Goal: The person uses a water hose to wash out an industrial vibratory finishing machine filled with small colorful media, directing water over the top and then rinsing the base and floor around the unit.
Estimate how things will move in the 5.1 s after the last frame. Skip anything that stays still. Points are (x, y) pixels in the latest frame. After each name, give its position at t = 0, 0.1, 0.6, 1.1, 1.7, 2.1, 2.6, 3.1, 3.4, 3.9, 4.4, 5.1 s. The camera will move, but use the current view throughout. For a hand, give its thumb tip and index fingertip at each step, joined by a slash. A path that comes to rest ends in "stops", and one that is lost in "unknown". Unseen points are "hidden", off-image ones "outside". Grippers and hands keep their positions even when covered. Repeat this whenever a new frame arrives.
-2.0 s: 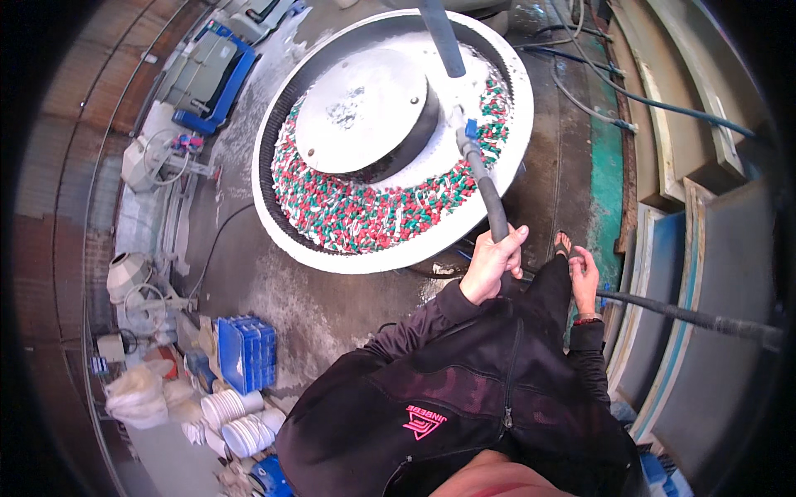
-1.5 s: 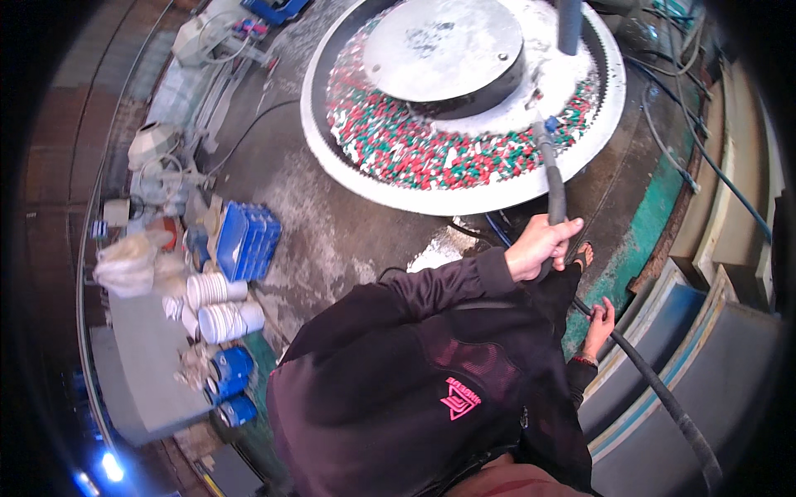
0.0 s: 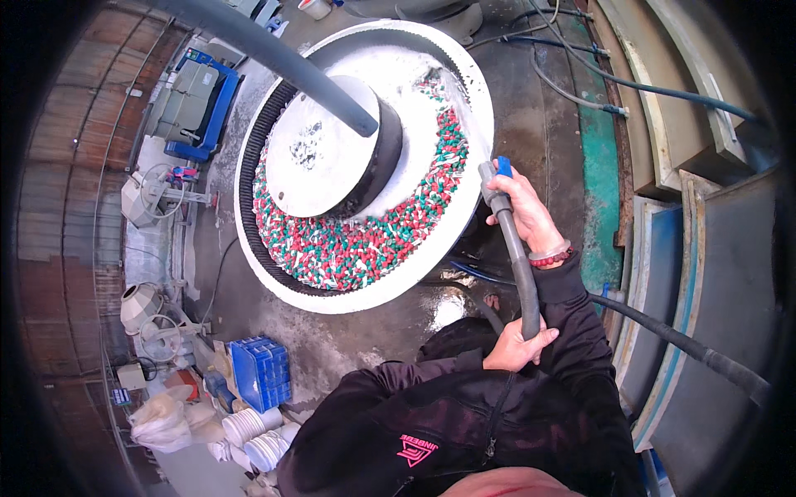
dark water hose with blue valve: (517, 255) (518, 249) (416, 264) (471, 266) (565, 244) (551, 159) (529, 137) (544, 120) (545, 135) (529, 264) (495, 351) (374, 330)
left hand: (555, 331)/(544, 334) (557, 326)/(546, 330) (486, 310)/(482, 323) (515, 330)/(508, 339) (587, 291)/(580, 300) (570, 168)/(566, 178) (544, 140)/(541, 152) (565, 137)/(559, 143) (564, 147)/(558, 156) (545, 286)/(540, 289) (494, 414)/(493, 397) (360, 385)/(367, 379)
right hand: (495, 180)/(490, 169) (495, 184)/(491, 171) (363, 211)/(366, 204) (439, 193)/(440, 188) (565, 178)/(549, 183) (557, 288)/(580, 279) (570, 286)/(591, 270) (571, 290)/(591, 272) (568, 297)/(587, 276) (550, 267)/(548, 260) (502, 280)/(498, 274) (377, 250)/(379, 251)

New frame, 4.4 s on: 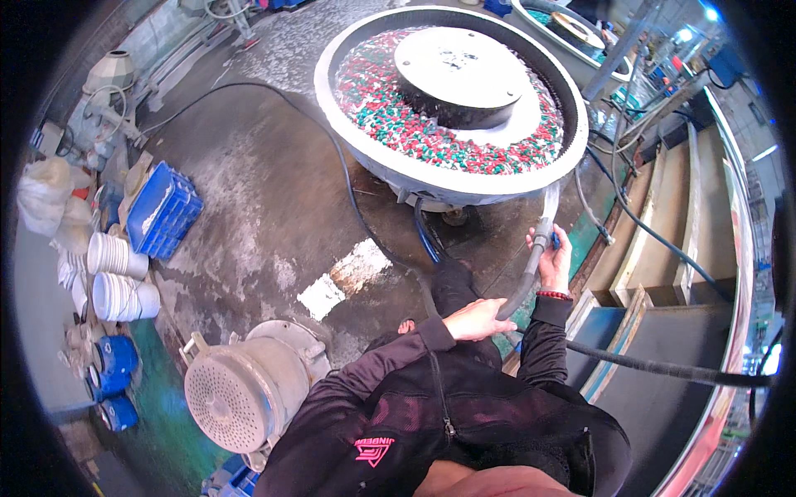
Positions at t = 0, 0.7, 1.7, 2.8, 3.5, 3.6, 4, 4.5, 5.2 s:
dark water hose with blue valve: (529, 273) (449, 194) (415, 173) (345, 168) (375, 171) (381, 177) (382, 176) (375, 183) (371, 185)
left hand: (513, 326)/(507, 316) (433, 220)/(428, 224) (380, 176)/(375, 198) (297, 188)/(326, 165) (335, 201)/(340, 193) (341, 208)/(347, 199) (344, 214)/(349, 203) (338, 222)/(342, 209) (339, 212)/(338, 210)
right hand: (557, 226)/(550, 224) (484, 149)/(477, 152) (460, 136)/(456, 139) (406, 129)/(408, 134) (429, 135)/(432, 138) (434, 140)/(435, 141) (432, 135)/(433, 138) (433, 145)/(430, 148) (427, 144)/(428, 147)

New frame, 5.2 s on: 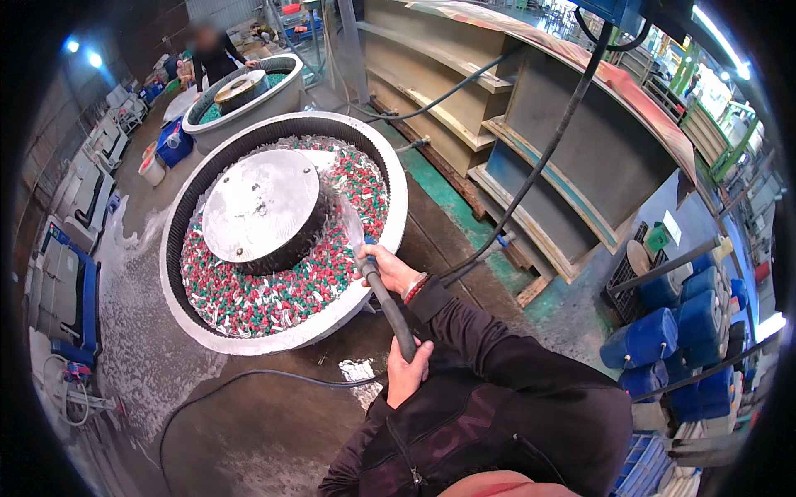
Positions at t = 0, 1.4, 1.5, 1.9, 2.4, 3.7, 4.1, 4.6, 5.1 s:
dark water hose with blue valve: (393, 313) (376, 324) (379, 325) (387, 318) (398, 305) (330, 361) (382, 338) (352, 331) (307, 372)
left hand: (424, 342)/(418, 344) (418, 342)/(407, 339) (421, 346)/(409, 343) (429, 350)/(416, 348) (437, 339)/(423, 336) (368, 388)/(357, 389) (414, 378)/(402, 376) (372, 356)/(375, 359) (340, 397)/(332, 399)
right hand: (360, 253)/(357, 255) (333, 261)/(333, 267) (345, 279)/(341, 272) (346, 256)/(346, 259) (362, 241)/(357, 242) (286, 311)/(289, 313) (350, 274)/(350, 271) (313, 281)/(315, 283) (254, 326)/(258, 324)

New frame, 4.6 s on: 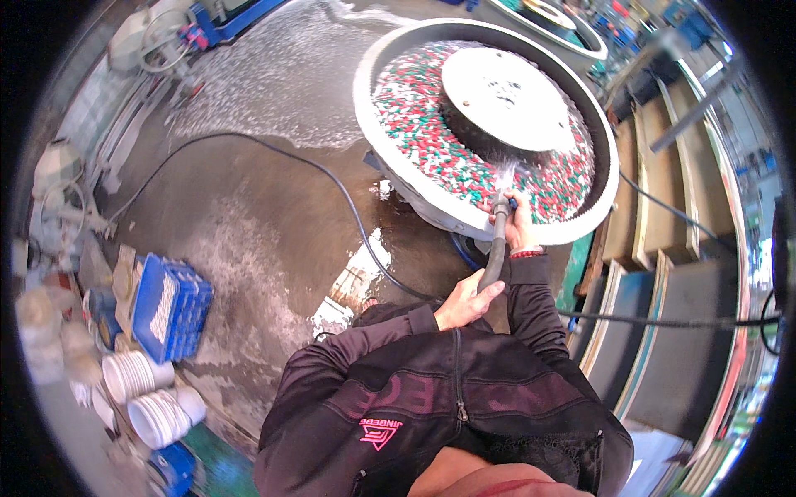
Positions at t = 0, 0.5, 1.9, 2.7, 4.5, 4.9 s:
dark water hose with blue valve: (496, 251) (436, 232) (368, 184) (339, 147) (308, 84) (298, 80)
left hand: (503, 284)/(495, 287) (444, 277)/(432, 270) (350, 214)/(347, 211) (315, 172)/(314, 167) (279, 104)/(284, 99) (269, 100)/(275, 96)
right hand: (509, 191)/(503, 192) (441, 158)/(438, 160) (399, 125)/(397, 131) (373, 101)/(375, 110) (344, 65)/(356, 59) (341, 51)/(353, 47)

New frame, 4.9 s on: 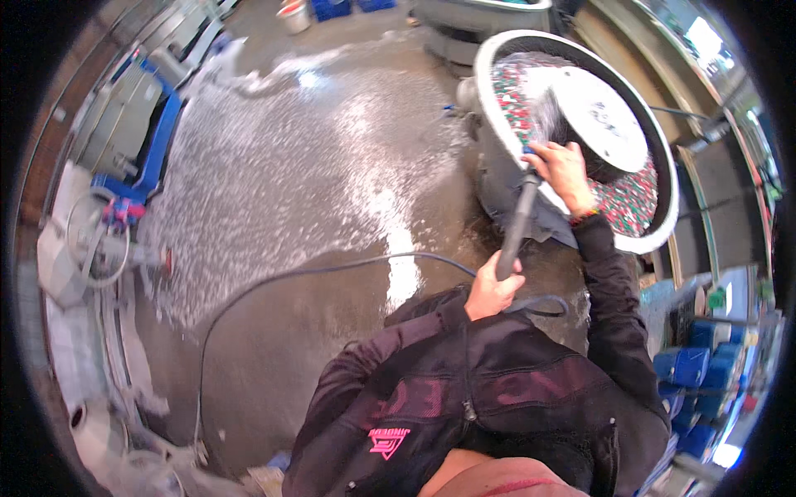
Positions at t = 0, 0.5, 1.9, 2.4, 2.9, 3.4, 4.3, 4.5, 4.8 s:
dark water hose with blue valve: (517, 227) (490, 242) (358, 362) (410, 308) (319, 276) (272, 260) (277, 240) (277, 243) (288, 244)
left hand: (523, 278)/(517, 267) (499, 298)/(493, 286) (296, 316)/(299, 330) (384, 265)/(380, 272) (289, 217)/(287, 222) (261, 212)/(256, 212) (269, 193)/(263, 197) (270, 195)/(264, 199) (276, 199)/(271, 199)
right hand: (529, 159)/(534, 147) (495, 174)/(509, 149) (516, 343)/(506, 324) (551, 330)/(547, 312) (518, 361)/(519, 358) (456, 317)/(463, 303) (447, 304)/(451, 298) (447, 322)/(448, 314) (454, 323)/(454, 316)

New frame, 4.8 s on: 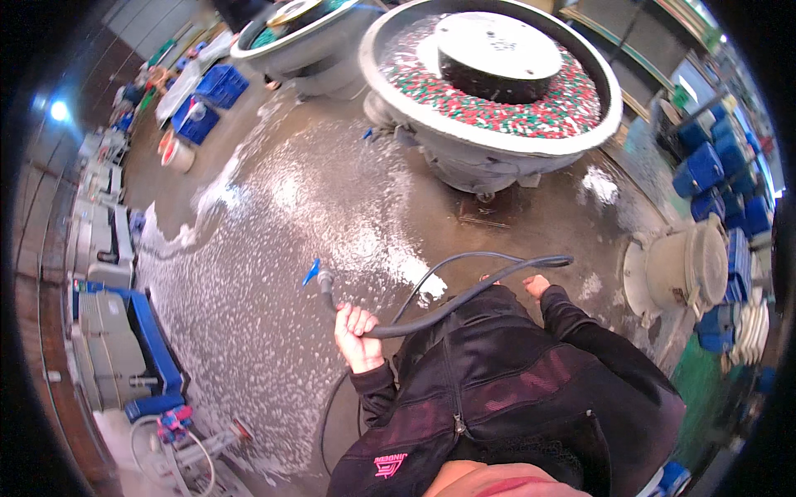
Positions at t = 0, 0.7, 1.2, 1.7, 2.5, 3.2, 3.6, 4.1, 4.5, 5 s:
dark water hose with blue valve: (384, 332) (402, 316) (402, 316) (399, 323) (402, 318) (403, 327) (399, 330) (402, 326) stops
left hand: (344, 306)/(340, 309) (365, 291)/(360, 293) (365, 293)/(361, 296) stops
right hand: (525, 289)/(520, 283) (524, 278)/(521, 273) (518, 271)/(513, 264) (519, 276)/(515, 270) (520, 274)/(514, 268) (522, 285)/(518, 278) (524, 284)/(517, 278) (520, 280)/(513, 274) (521, 275)/(513, 271) (524, 282)/(517, 276)

